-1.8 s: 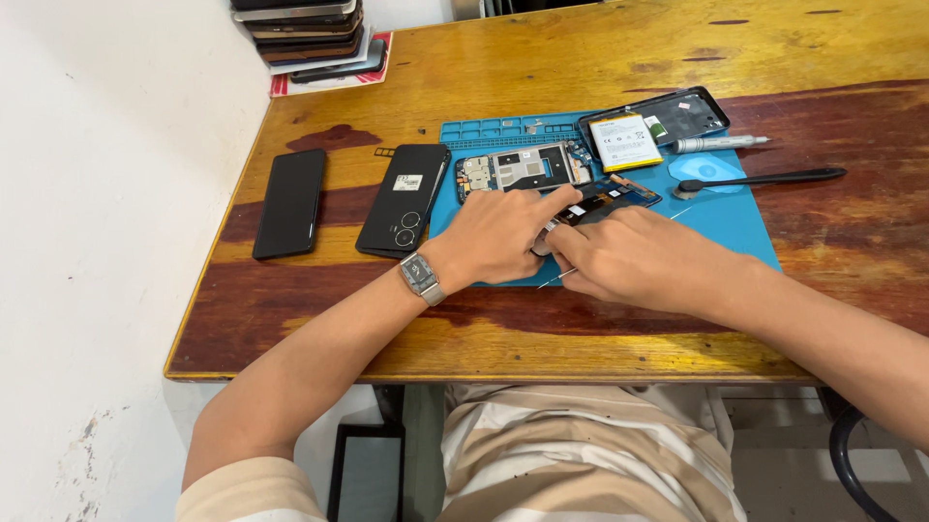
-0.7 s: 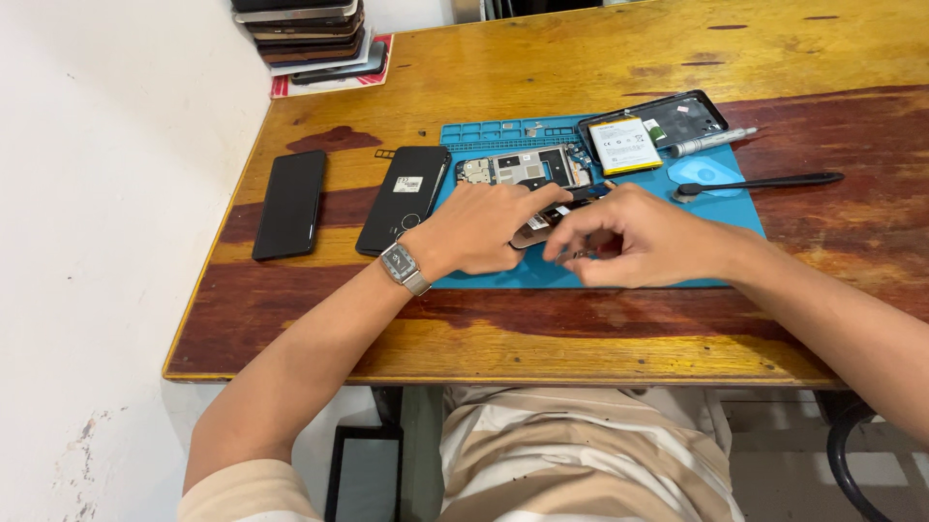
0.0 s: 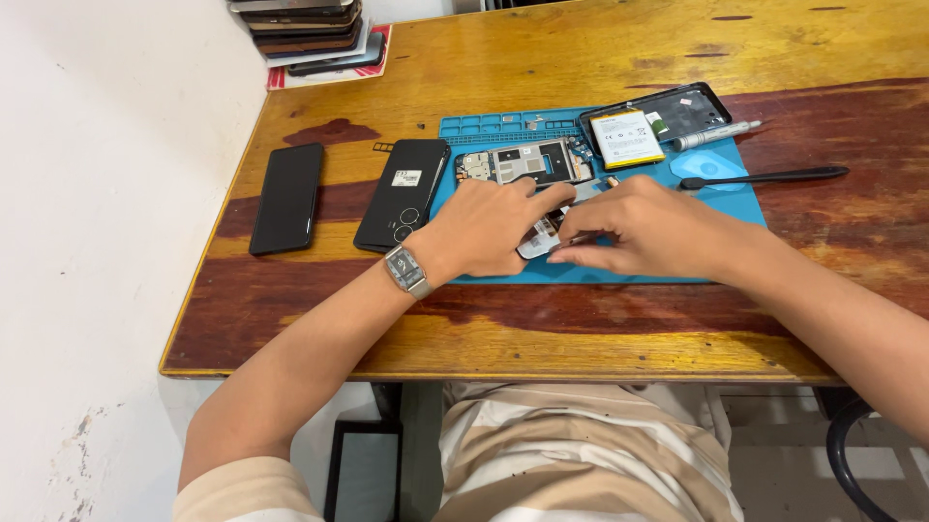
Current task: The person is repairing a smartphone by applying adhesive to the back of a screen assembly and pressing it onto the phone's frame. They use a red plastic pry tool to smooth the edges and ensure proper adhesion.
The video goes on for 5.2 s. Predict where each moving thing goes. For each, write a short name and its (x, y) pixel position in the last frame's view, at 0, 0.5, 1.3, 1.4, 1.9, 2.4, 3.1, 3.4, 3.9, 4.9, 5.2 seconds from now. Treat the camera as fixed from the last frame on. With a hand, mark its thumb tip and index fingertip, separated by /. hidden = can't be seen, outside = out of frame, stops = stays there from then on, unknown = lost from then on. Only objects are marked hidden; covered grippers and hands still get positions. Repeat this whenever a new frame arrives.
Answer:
phone screen assembly with flex cable: (563, 216) (568, 217) (573, 214) (577, 212) (564, 209) (558, 217) (507, 133) (511, 148) (506, 149) (495, 148) (496, 151)
red pry tool with metal tips: hidden hidden (616, 235) (614, 227) (628, 216) (616, 228) hidden hidden hidden hidden hidden
small gray opening pick: (555, 252) hidden hidden hidden hidden hidden (564, 172) (563, 218) (559, 226) (536, 228) (530, 233)
left hand: (543, 250)/(567, 192) (539, 251)/(570, 191) (538, 262)/(568, 193) (543, 265)/(569, 189) (533, 231)/(576, 177) (548, 191)/(549, 218) (529, 154)/(539, 122) (533, 143)/(558, 140) (514, 129)/(552, 142) (480, 116)/(542, 134) (469, 118)/(544, 135)
right hand: (565, 261)/(570, 243) (564, 271)/(547, 257) (550, 269)/(536, 257) (546, 273)/(544, 257) (571, 260)/(576, 232) (578, 280)/(552, 259) (575, 180)/(582, 166) (580, 230)/(579, 220) (574, 233)/(577, 229) (545, 240)/(559, 234) (540, 244)/(558, 240)

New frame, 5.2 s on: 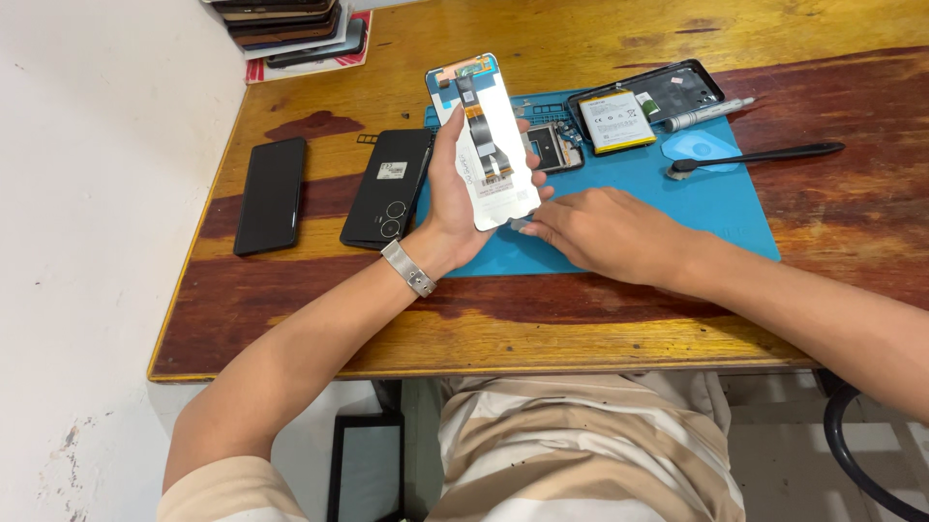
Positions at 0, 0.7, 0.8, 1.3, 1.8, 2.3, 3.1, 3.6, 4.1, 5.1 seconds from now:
phone screen assembly with flex cable: (482, 142) (480, 137) (476, 136) (467, 137) (482, 136) (476, 134) (466, 129) (462, 137) (470, 133) (493, 131)
small gray opening pick: (520, 225) (510, 231) (510, 231) (507, 238) (505, 247) (507, 248) (515, 231) (516, 239) (517, 242) hidden
left hand: (451, 109)/(531, 124) (423, 110)/(522, 114) (419, 115)/(517, 113) (409, 118)/(509, 112) (423, 116)/(528, 117) (414, 117)/(520, 111) (399, 115)/(508, 100) (408, 119)/(499, 115) (417, 114)/(514, 113) (444, 130)/(524, 113)
right hand: (530, 236)/(548, 231) (521, 244)/(540, 236) (520, 245)/(538, 236) (517, 253)/(533, 240) (520, 260)/(541, 248) (519, 263)/(540, 247) (523, 245)/(551, 234) (528, 246)/(547, 234) (523, 252)/(549, 241) (519, 250)/(539, 251)

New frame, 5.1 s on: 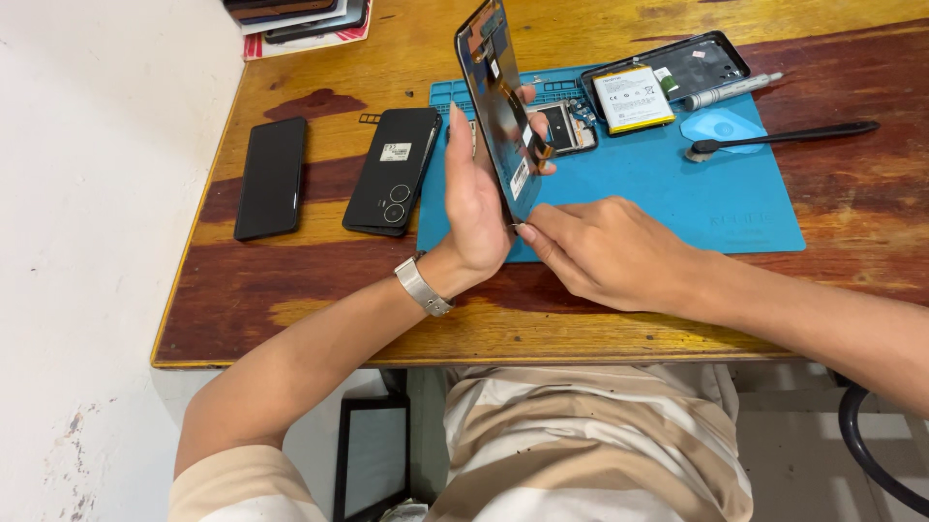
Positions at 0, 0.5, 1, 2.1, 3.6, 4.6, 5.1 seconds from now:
phone screen assembly with flex cable: (499, 113) (450, 128) (456, 128) (453, 130) (513, 116) (563, 222) (561, 245)
small gray opening pick: hidden hidden hidden hidden (571, 133) (597, 147) (593, 146)
left hand: (447, 113)/(533, 93) (381, 99)/(479, 114) (393, 113)/(486, 114) (402, 120)/(473, 113) (551, 131)/(529, 100) (532, 237)/(556, 201) (537, 305)/(554, 204)
right hand: (527, 240)/(548, 241) (528, 231)/(547, 224) (527, 238)/(551, 233) (529, 230)/(556, 227) (583, 130)/(585, 166) (604, 147)/(616, 162) (599, 157)/(615, 159)

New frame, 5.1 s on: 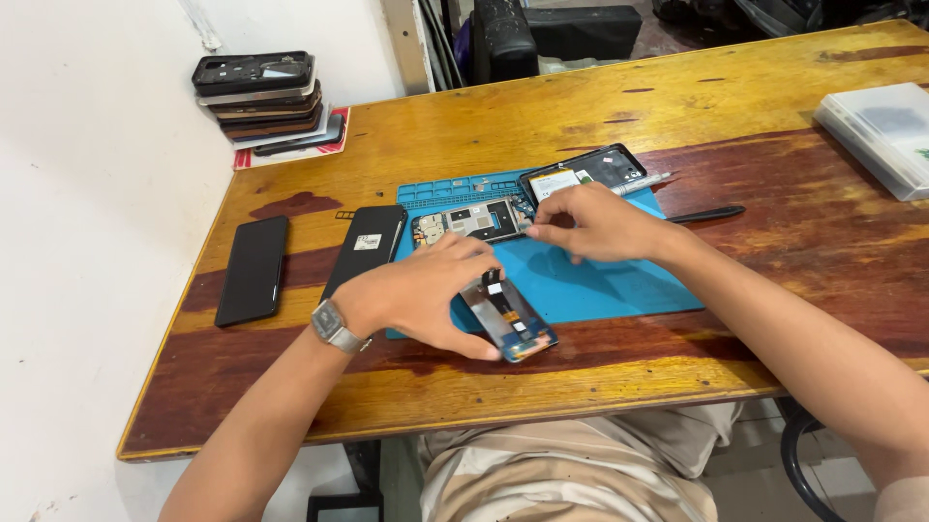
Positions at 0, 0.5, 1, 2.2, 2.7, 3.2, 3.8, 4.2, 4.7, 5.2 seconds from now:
phone screen assembly with flex cable: (504, 309) (518, 312) (505, 286) (495, 271) stops
red pry tool with metal tips: (569, 228) (571, 229) (561, 199) (547, 232) (542, 240) (537, 245) (564, 250) (577, 259) (575, 252) (570, 253)
small gray opening pick: (525, 229) (529, 183) (580, 139) hidden hidden hidden hidden hidden hidden hidden
left hand: (487, 362)/(496, 276) (555, 367)/(502, 235) (456, 341)/(479, 236) (454, 323)/(487, 271) (464, 325)/(498, 282) (496, 325)/(514, 281) (466, 302)/(483, 291) (475, 307)/(503, 286) stops
right hand: (531, 237)/(544, 239) (532, 194)/(542, 201) (570, 148)/(571, 170) (550, 199)/(547, 217) (543, 218)/(541, 233) (538, 228)/(528, 235) (588, 246)/(567, 245) (593, 270)/(571, 256) (579, 263)/(556, 258) (573, 266)/(549, 260)

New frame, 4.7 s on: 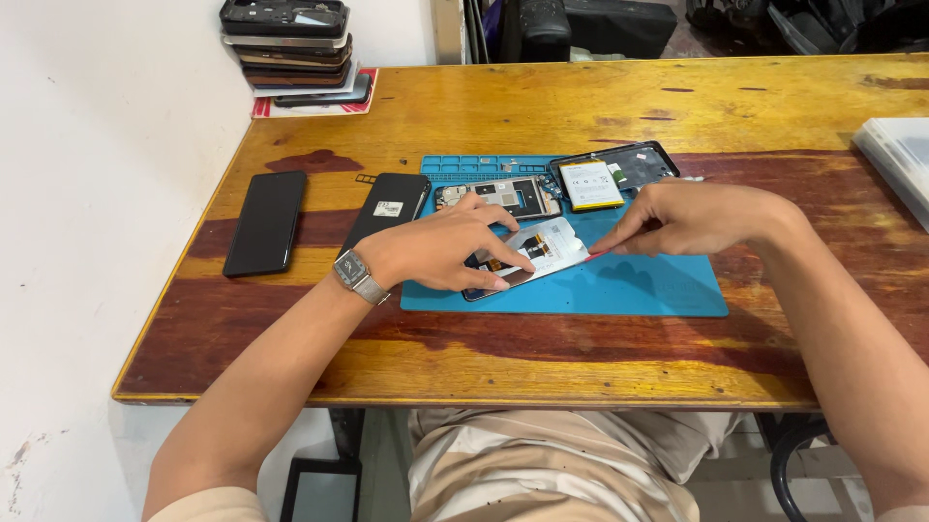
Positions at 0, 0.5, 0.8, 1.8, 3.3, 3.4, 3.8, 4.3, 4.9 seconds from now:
red pry tool with metal tips: (610, 249) (606, 250) (606, 250) (596, 255) (593, 255) (591, 255) (593, 254) (575, 262) (560, 270)
right hand: (613, 260)/(588, 253) (608, 263)/(582, 254) (609, 261)/(584, 251) (591, 264)/(560, 260) (598, 266)/(567, 258) (598, 267)/(565, 258) (598, 270)/(560, 262) (586, 272)/(551, 264) (565, 283)/(534, 276)

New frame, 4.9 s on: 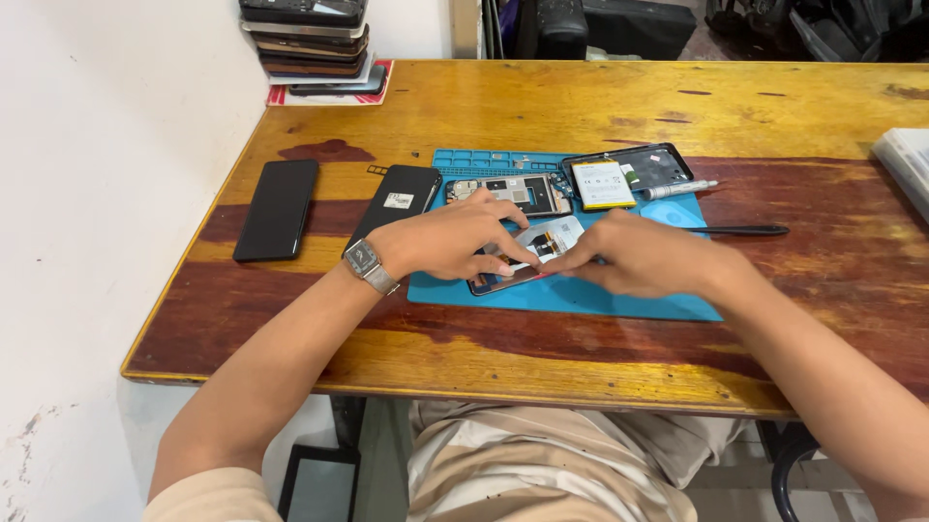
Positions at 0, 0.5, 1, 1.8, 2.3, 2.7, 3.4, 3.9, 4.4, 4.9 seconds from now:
red pry tool with metal tips: (569, 267) (583, 261) (585, 260) (587, 261) (573, 268) (565, 276) (541, 287) (542, 291) (559, 297) (553, 298)
right hand: (573, 280)/(542, 272) (593, 270)/(557, 260) (593, 272)/(555, 262) (586, 270)/(552, 263) (582, 279)/(542, 273) (566, 286)/(540, 282) (556, 300)/(515, 290) (552, 309)/(524, 285) (553, 320)/(560, 298) (546, 316)/(560, 292)

